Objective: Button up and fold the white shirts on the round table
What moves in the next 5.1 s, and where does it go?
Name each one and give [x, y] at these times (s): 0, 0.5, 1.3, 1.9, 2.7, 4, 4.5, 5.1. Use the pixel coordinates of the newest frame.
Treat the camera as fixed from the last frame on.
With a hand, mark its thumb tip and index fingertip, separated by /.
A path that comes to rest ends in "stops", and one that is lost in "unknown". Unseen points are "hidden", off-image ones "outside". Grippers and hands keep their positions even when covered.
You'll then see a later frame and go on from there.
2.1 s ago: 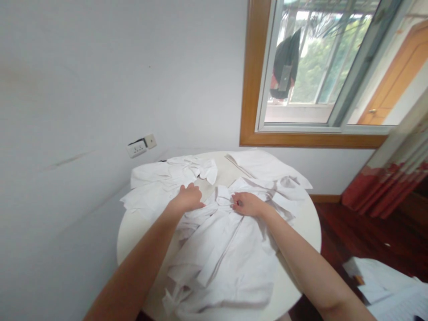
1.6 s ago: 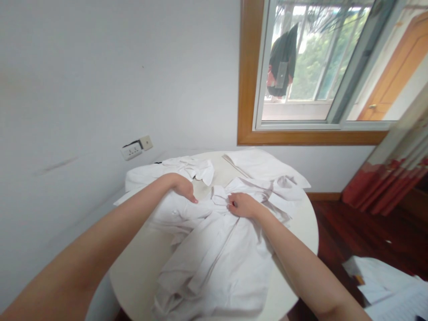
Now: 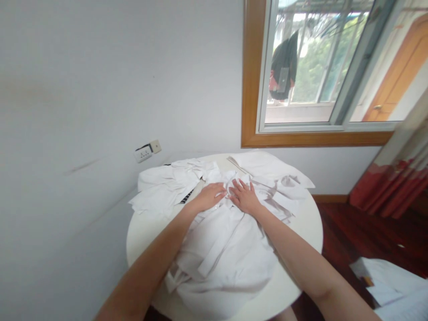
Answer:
white button-up shirt: [225, 239] [227, 238] [229, 241] [229, 241] [225, 227] [230, 233] [231, 231] [233, 240]
left hand: [224, 193]/[225, 192] [201, 188]/[200, 191] [208, 192]/[207, 191] [209, 192]/[204, 187] [201, 177]/[206, 174] [219, 193]/[219, 186] [218, 195]/[221, 189] [219, 196]/[217, 197]
right hand: [230, 198]/[229, 190] [232, 195]/[229, 193] [230, 203]/[227, 202] [230, 203]/[226, 199] [226, 198]/[225, 191] [228, 201]/[229, 192] [242, 192]/[240, 188] [235, 206]/[241, 195]

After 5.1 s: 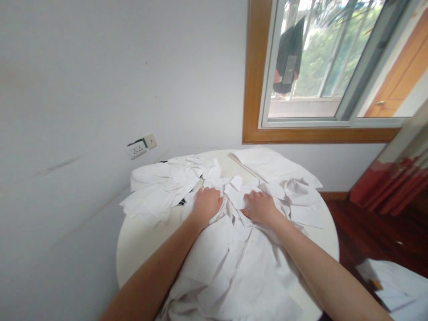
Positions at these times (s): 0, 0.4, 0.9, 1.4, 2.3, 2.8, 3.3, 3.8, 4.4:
white button-up shirt: [237, 247] [239, 247] [238, 247] [244, 241] [248, 240] [244, 243] [242, 244] [239, 243] [238, 239]
left hand: [222, 198]/[219, 198] [220, 194]/[220, 188] [228, 198]/[230, 191] [228, 198]/[230, 191] [228, 198]/[230, 191] [228, 199]/[230, 192] [231, 199]/[234, 195] [203, 189]/[201, 193] [198, 189]/[194, 191]
right hand: [240, 209]/[245, 196] [238, 200]/[236, 191] [242, 191]/[243, 188] [272, 174]/[278, 175] [276, 169]/[278, 170] [240, 191]/[240, 184] [227, 182]/[221, 186] [232, 189]/[231, 183] [232, 189]/[230, 184]

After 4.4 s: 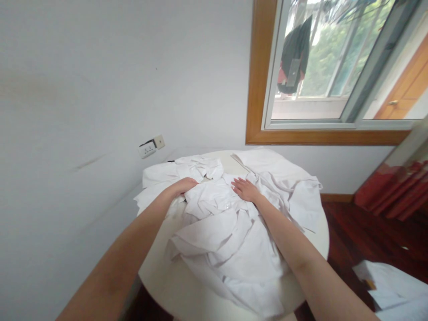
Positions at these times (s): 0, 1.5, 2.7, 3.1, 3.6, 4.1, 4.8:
white button-up shirt: [237, 234] [234, 228] [237, 227] [231, 225] [237, 226] [235, 232] [231, 241]
left hand: [202, 187]/[198, 189] [212, 211]/[213, 198] [221, 190]/[219, 184] [212, 210]/[215, 205] [220, 217]/[219, 204] [212, 203]/[213, 194] [212, 195]/[215, 191]
right hand: [233, 189]/[231, 183] [231, 190]/[232, 181] [241, 197]/[241, 189] [237, 228]/[235, 213] [208, 279]/[201, 250] [249, 274]/[243, 272] [226, 215]/[232, 215]

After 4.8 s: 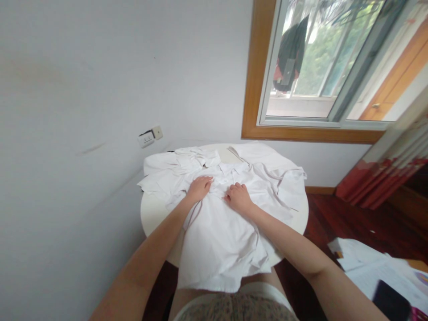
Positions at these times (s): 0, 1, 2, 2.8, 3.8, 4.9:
left hand: [211, 182]/[213, 178] [199, 195]/[207, 189] [184, 198]/[192, 199] [207, 222]/[219, 213] [228, 201]/[230, 189] [228, 168]/[226, 167]
right hand: [224, 197]/[228, 198] [224, 179]/[229, 182] [232, 180]/[237, 178] [244, 197]/[243, 186] [249, 202]/[246, 194] [247, 205]/[244, 192]

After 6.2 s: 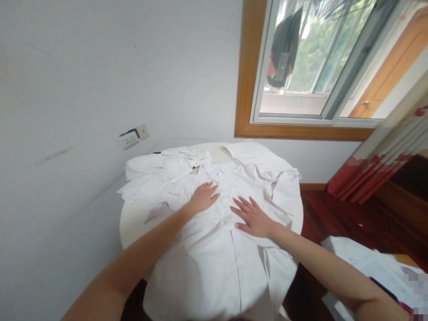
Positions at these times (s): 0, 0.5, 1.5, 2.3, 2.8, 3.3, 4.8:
white button-up shirt: [219, 236] [220, 238] [221, 246] [218, 242] [215, 246] [223, 231] [221, 231]
left hand: [218, 193]/[218, 185] [221, 210]/[222, 195] [215, 277]/[227, 248] [197, 199]/[197, 189] [203, 186]/[203, 183] [212, 183]/[212, 176] [217, 181]/[216, 180]
right hand: [236, 225]/[230, 207] [225, 192]/[218, 186] [221, 188]/[217, 182] [207, 191]/[205, 184] [209, 188]/[206, 183] [228, 183]/[227, 177] [219, 183]/[222, 177]

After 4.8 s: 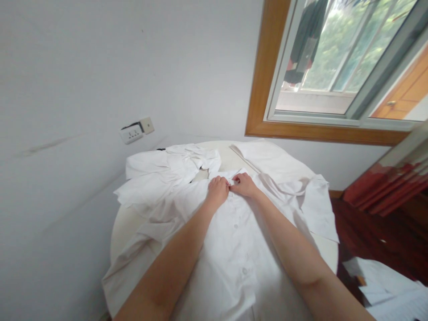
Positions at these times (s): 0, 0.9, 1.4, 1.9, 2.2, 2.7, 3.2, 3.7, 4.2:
right hand: [229, 187]/[233, 181] [233, 184]/[233, 180] [236, 180]/[234, 181] [233, 182]/[230, 184] [234, 183]/[230, 185] stops

